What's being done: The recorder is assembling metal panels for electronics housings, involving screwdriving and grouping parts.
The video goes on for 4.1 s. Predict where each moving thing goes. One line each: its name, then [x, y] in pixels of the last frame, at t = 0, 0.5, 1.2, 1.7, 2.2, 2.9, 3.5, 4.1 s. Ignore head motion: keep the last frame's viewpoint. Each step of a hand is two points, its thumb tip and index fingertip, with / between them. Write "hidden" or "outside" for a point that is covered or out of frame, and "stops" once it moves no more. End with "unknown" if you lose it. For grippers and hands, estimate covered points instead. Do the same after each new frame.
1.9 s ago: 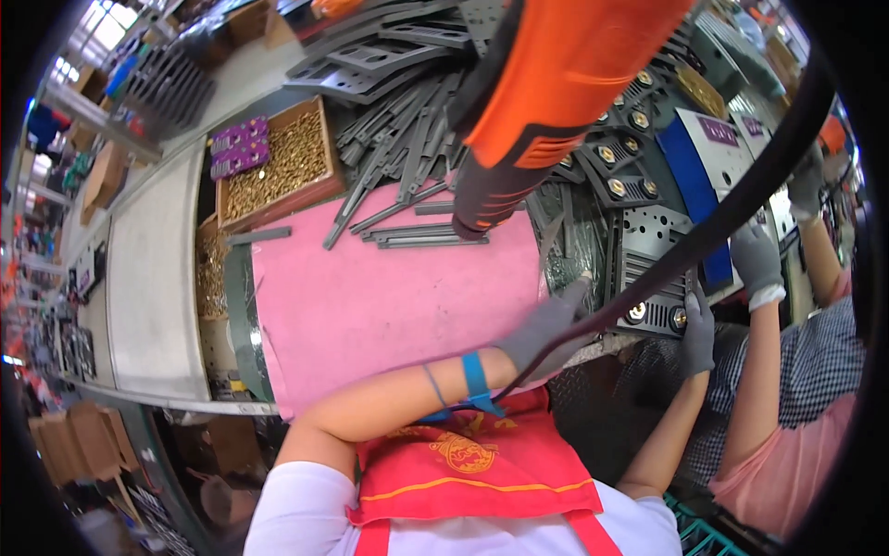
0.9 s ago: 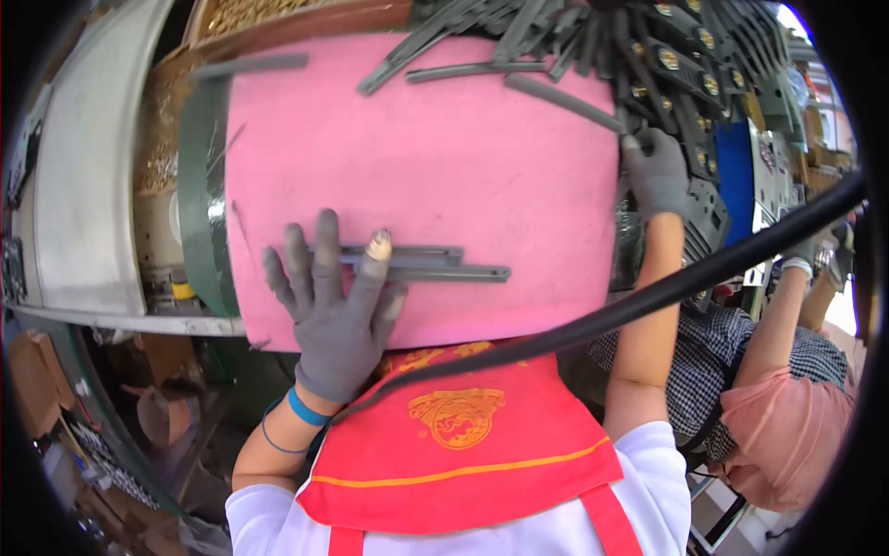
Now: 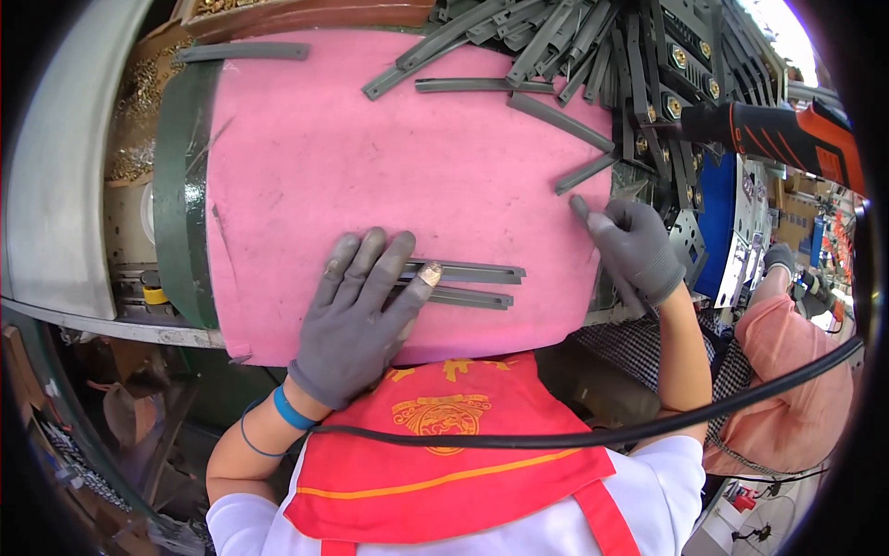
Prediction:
gray metal strip: [561, 121] [561, 121] [561, 121] [553, 117] [443, 228] [313, 206] [319, 211] [343, 220]
gray metal strip: [483, 85] [483, 85] [483, 85] [483, 85] [483, 85] [483, 85] [450, 245] [436, 129]
gray metal strip: [589, 171] [599, 163] [330, 216] [324, 207] [315, 226] [323, 236] [296, 222] [336, 230]
gray metal strip: [604, 250] [627, 200] [479, 200] [327, 238] [317, 239] [317, 251] [287, 237] [322, 239]
gray metal strip: [410, 67] [410, 67] [410, 67] [410, 67] [410, 67] [410, 67] [430, 49] [422, 115]
left hand: [404, 307]/[426, 273] [576, 186]/[568, 172] [279, 225]/[285, 198] [275, 263]/[278, 226] [249, 275]/[268, 236] [281, 259]/[306, 210] [395, 87]/[402, 57] [326, 198]/[324, 146]
right hand: [594, 227]/[605, 239] [636, 216]/[629, 180] [484, 222]/[467, 195] [571, 114]/[573, 91] [475, 238]/[451, 219] [372, 200]/[340, 177] [475, 212]/[464, 187] [453, 129]/[457, 116]

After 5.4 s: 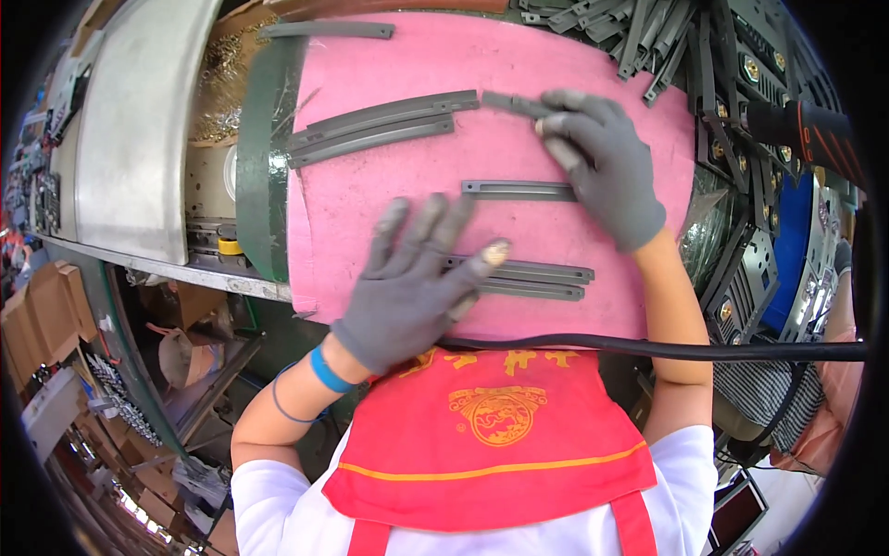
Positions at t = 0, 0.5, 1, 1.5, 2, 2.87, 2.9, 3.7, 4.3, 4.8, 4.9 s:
gray metal strip: [521, 270] [570, 261] stops
gray metal strip: [514, 286] [565, 274] stops
gray metal strip: [389, 111] [406, 113] [381, 201] [409, 191] [399, 185] [401, 186] [402, 185] [389, 159] [388, 191] stops
gray metal strip: [535, 190] [555, 209] [563, 223] [563, 223] [563, 223] [563, 223] [563, 223] [563, 223] [588, 239] [594, 234] [594, 234]
gray metal strip: [372, 131] [386, 127] [366, 226] [415, 206] [398, 200] [404, 214] stops
gray metal strip: [372, 143] [387, 138] [365, 236] [406, 222] [391, 217] [393, 234] stops
gray metal strip: [535, 108] [554, 120] [571, 132] [587, 143] [423, 169] [415, 162] [423, 162] [398, 135] [423, 143] [379, 175] [378, 172]
gray metal strip: hidden hidden hidden hidden hidden [520, 89] [522, 91] [556, 119] [563, 203] stops
gray metal strip: hidden hidden hidden hidden hidden [418, 154] [427, 155] [413, 125] [429, 130] [411, 69] [437, 47]
left hand: [465, 291]/[494, 239] [354, 172]/[367, 113] [470, 287]/[490, 242] [357, 236]/[367, 187] [358, 216]/[378, 183] [385, 207]/[384, 176] [396, 209]/[395, 176] [374, 171]/[380, 143] [358, 149]/[364, 135] [418, 253]/[387, 176] [427, 254]/[380, 177]
right hand: [551, 140]/[549, 127] [551, 204]/[534, 168] [376, 194]/[348, 190] [624, 166]/[624, 153] [431, 155]/[416, 134] [500, 103]/[458, 61] [497, 101]/[459, 58] [574, 135]/[567, 114] [583, 228]/[580, 209] [481, 67]/[469, 51] [514, 54]/[504, 39]

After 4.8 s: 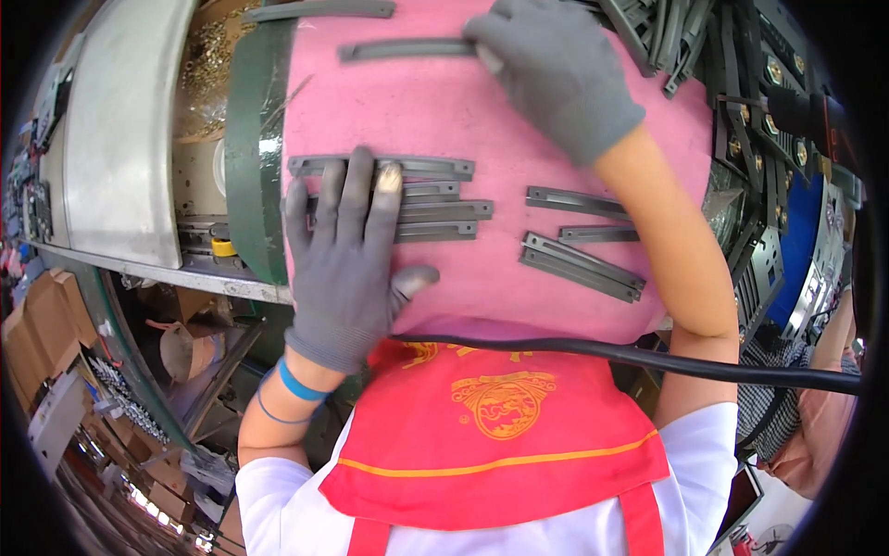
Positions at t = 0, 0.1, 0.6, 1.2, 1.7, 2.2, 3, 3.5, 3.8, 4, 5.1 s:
orange electric screwdriver: [827, 118] [827, 118] [827, 118] [827, 118] [827, 118] [827, 118] [827, 118] [827, 118] [827, 118] [827, 118] [846, 212]
gray panel with two brass terminals: hidden hidden hidden hidden hidden hidden [362, 100] [375, 193] [380, 203] stops
gray panel with two brass terminals: hidden hidden hidden hidden hidden hidden [501, 107] [575, 209] [582, 220] stops
gray metal strip: [585, 260] [585, 260] [600, 268] [574, 255] [569, 243] [598, 269] stops
gray metal strip: [581, 274] [581, 274] [598, 283] [571, 275] [567, 264] [587, 277] stops
gray metal strip: [611, 234] [611, 234] [630, 262] [599, 244] [603, 236] hidden hidden hidden hidden hidden hidden
gray metal strip: [583, 202] [583, 202] [617, 240] [592, 219] [590, 216] [630, 232] hidden hidden hidden hidden hidden
gray metal strip: [414, 49] [444, 25] [485, 33] stops
left hand: [426, 249]/[391, 168] [435, 250]/[383, 169] [555, 288]/[573, 193] [583, 307]/[609, 249] [582, 310]/[611, 257] [615, 260]/[660, 231] [361, 217]/[370, 168] [305, 255]/[268, 200] [335, 62]/[329, 15] outside outside
right hand: [492, 47]/[479, 29] [531, 34]/[520, 18] [696, 262]/[689, 227] [793, 146]/[797, 99] unknown

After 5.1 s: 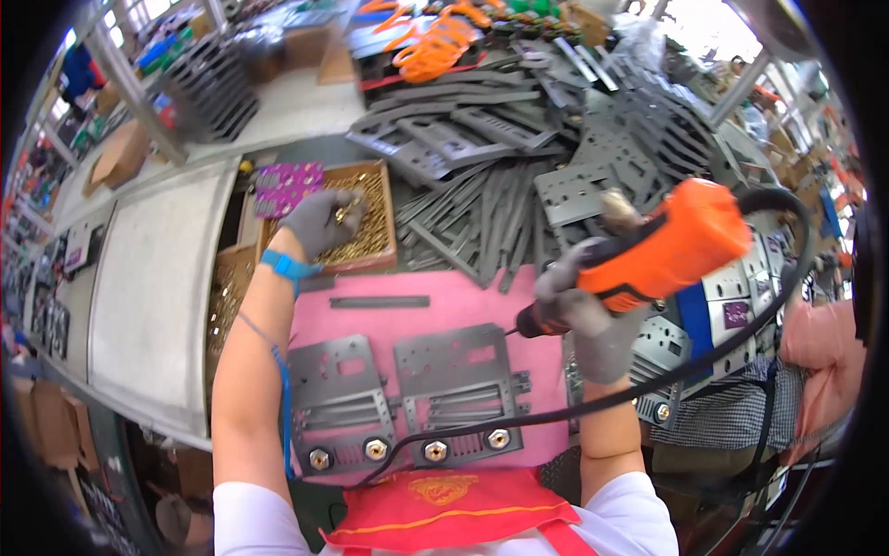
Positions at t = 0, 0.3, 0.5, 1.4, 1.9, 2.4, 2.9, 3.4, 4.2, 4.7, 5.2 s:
orange electric screwdriver: [646, 264] [657, 300] [674, 343] [595, 399] [589, 410] [624, 376] [608, 345] [588, 349] [587, 355] [579, 357] [624, 404]
gray panel with two brass terminals: [458, 393] [458, 393] [458, 393] [458, 393] [458, 393] [460, 389] [483, 384] [483, 386] [490, 385] [476, 382] [474, 381]
handful of brass screws: [347, 213] [353, 235] [372, 352] [467, 402] [475, 413] hidden hidden hidden hidden hidden [492, 401]
left hand: [347, 193]/[360, 192] [356, 207]/[371, 206] [375, 317]/[396, 315] [456, 368]/[487, 387] [472, 389]/[497, 402] [474, 472]/[476, 444] [483, 467]/[495, 446] [481, 472]/[495, 449] [485, 471]/[493, 450] [481, 381]/[498, 374] [489, 367]/[506, 399]
right hand: [555, 293]/[577, 256] [580, 349]/[616, 244] [603, 397]/[613, 299] [600, 397]/[610, 380] [586, 382]/[603, 366] [680, 384]/[677, 352] [642, 341]/[658, 311] [622, 338]/[615, 322] [624, 387]/[614, 372] [594, 373]/[608, 340] [647, 405]/[653, 393]

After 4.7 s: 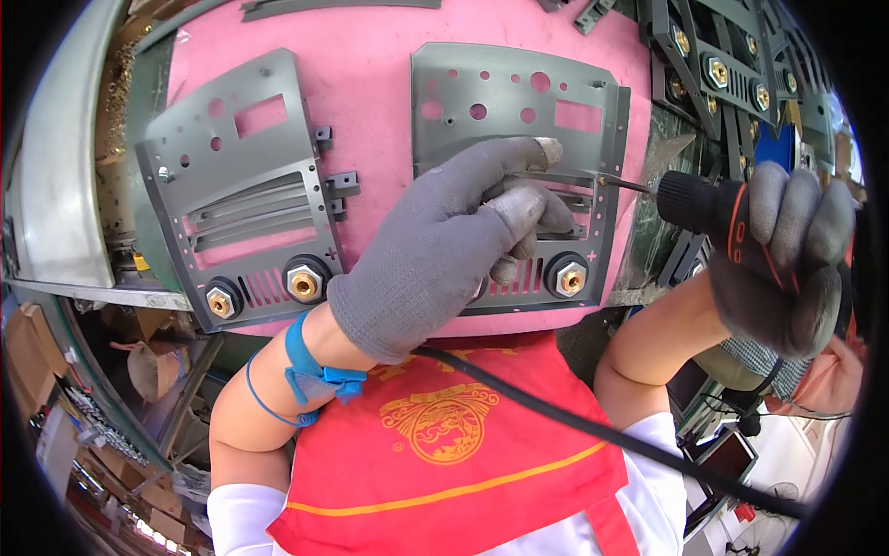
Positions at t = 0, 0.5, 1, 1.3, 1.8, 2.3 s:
orange electric screwdriver: [750, 222] [782, 363] [751, 376] [749, 377] [761, 275] [749, 274]
handful of brass screws: hidden [550, 229] [543, 255] [547, 259] hidden hidden
left hand: [536, 178]/[554, 169] [570, 154]/[569, 228] [550, 170]/[577, 246] [549, 175]/[586, 246] [481, 337]/[500, 303] [455, 332]/[467, 311]
right hand: [798, 296]/[831, 248] [830, 425]/[831, 392] unknown

